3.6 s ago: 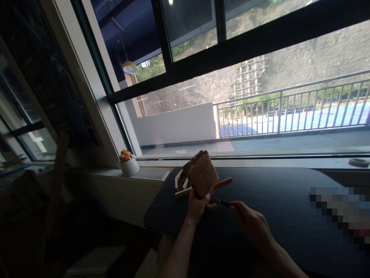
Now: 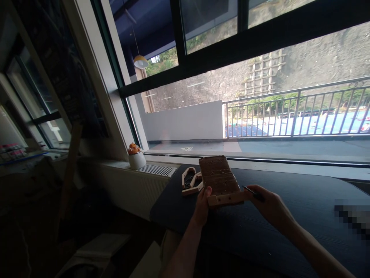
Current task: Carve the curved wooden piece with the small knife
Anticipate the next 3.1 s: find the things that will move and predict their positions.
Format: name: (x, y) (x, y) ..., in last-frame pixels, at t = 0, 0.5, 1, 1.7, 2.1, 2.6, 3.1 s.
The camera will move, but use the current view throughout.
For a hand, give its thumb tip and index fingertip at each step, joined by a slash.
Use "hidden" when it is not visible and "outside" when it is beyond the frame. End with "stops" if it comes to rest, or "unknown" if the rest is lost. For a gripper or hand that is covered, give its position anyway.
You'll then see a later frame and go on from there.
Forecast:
brown cardboard block: (219, 178) (230, 197) stops
curved wooden piece with holes: (227, 199) (237, 209) (234, 212) (238, 214) (241, 214) stops
small black-handled knife tool: (255, 195) (264, 197) (263, 211) (243, 197) (236, 202) (231, 203) (232, 204)
left hand: (210, 186)/(215, 190) (213, 194)/(214, 196) (221, 220)/(222, 196) (224, 222)/(224, 207) (225, 222)/(225, 211) (225, 223)/(226, 211) (228, 213)/(227, 198)
right hand: (247, 193)/(245, 190) (254, 196)/(253, 200) (258, 213)/(255, 207) (249, 198)/(247, 201) (243, 198)/(239, 205) (236, 199)/(235, 207) (231, 200)/(227, 199)

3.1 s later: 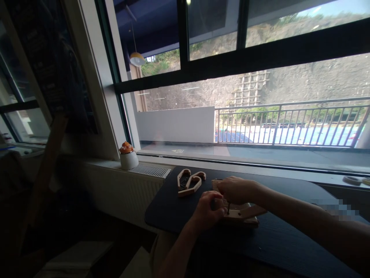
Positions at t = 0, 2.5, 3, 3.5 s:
small black-handled knife tool: (229, 204) (231, 195) (229, 196) (230, 198)
left hand: (225, 212)/(224, 199) (233, 201)/(233, 203) (231, 200)/(233, 202) (234, 203)/(235, 204)
right hand: (229, 200)/(224, 199) (228, 187)/(231, 189) (229, 189)/(229, 189) (227, 188)/(228, 192)

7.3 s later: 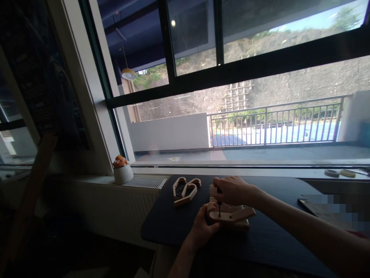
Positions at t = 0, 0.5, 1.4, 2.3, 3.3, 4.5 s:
small black-handled knife tool: (219, 200) (219, 201) (219, 202) (219, 201) (220, 203) (255, 205)
right hand: (215, 194)/(218, 190) (210, 190)/(218, 192) (214, 195)/(218, 195) (213, 192)/(218, 193) (213, 191)/(220, 194) (242, 205)/(246, 211)

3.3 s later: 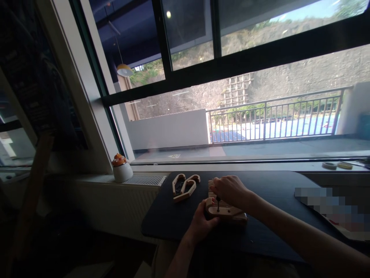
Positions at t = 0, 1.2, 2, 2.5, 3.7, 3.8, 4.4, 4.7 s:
brown cardboard block: (227, 205) (227, 205) (227, 205) (226, 193) (225, 211) stops
curved wooden piece with holes: (227, 212) (227, 211) (226, 210) (222, 203) (214, 211) stops
small black-handled knife tool: (218, 198) (252, 199) (250, 197) (250, 189) hidden hidden hidden hidden
left hand: (219, 220)/(215, 202) (221, 222)/(210, 195) (222, 222)/(214, 199) (212, 210)/(206, 188) (211, 204)/(206, 191) (208, 203)/(206, 191) (206, 203)/(206, 192) (208, 202)/(209, 193)
right hand: (211, 187)/(217, 189) (240, 199)/(244, 204) (238, 197)/(239, 202) (243, 190)/(240, 189) (224, 227)/(215, 214) (223, 223)/(216, 214) (223, 226)/(216, 216) (222, 229)/(214, 216)

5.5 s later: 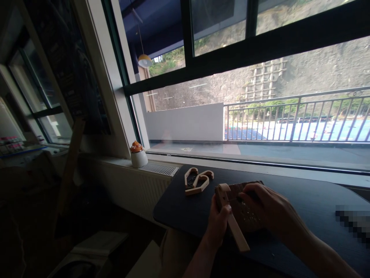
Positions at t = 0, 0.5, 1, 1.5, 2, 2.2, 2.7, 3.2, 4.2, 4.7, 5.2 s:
small black-handled knife tool: (246, 195) (239, 192) (231, 192) (232, 189) (229, 188) (227, 190) (229, 191) stops
right hand: (245, 196)/(245, 194) (239, 192)/(237, 191) (237, 195)/(231, 192) (230, 188)/(235, 191) (226, 181)/(232, 184) (229, 180)/(230, 183) (231, 182)/(234, 187) (231, 186)/(237, 193) (236, 190)/(235, 194) (231, 186)/(232, 190) (231, 186)/(234, 190)

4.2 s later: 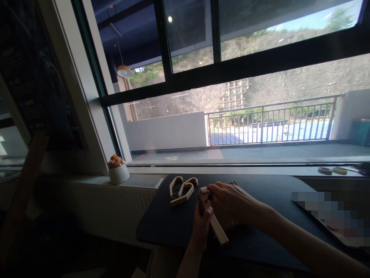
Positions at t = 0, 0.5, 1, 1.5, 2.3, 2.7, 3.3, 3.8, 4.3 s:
small black-handled knife tool: (210, 195) (209, 195) (209, 195) (210, 193) (210, 190) (209, 196) (209, 194) (211, 187) (215, 185)
right hand: (213, 193)/(213, 197) (209, 190)/(211, 194) (209, 190)/(213, 194) (210, 190)/(213, 195) (207, 189)/(215, 193) (210, 194)/(210, 198) (210, 190)/(207, 191) (206, 186)/(211, 188) (211, 179)/(218, 185)

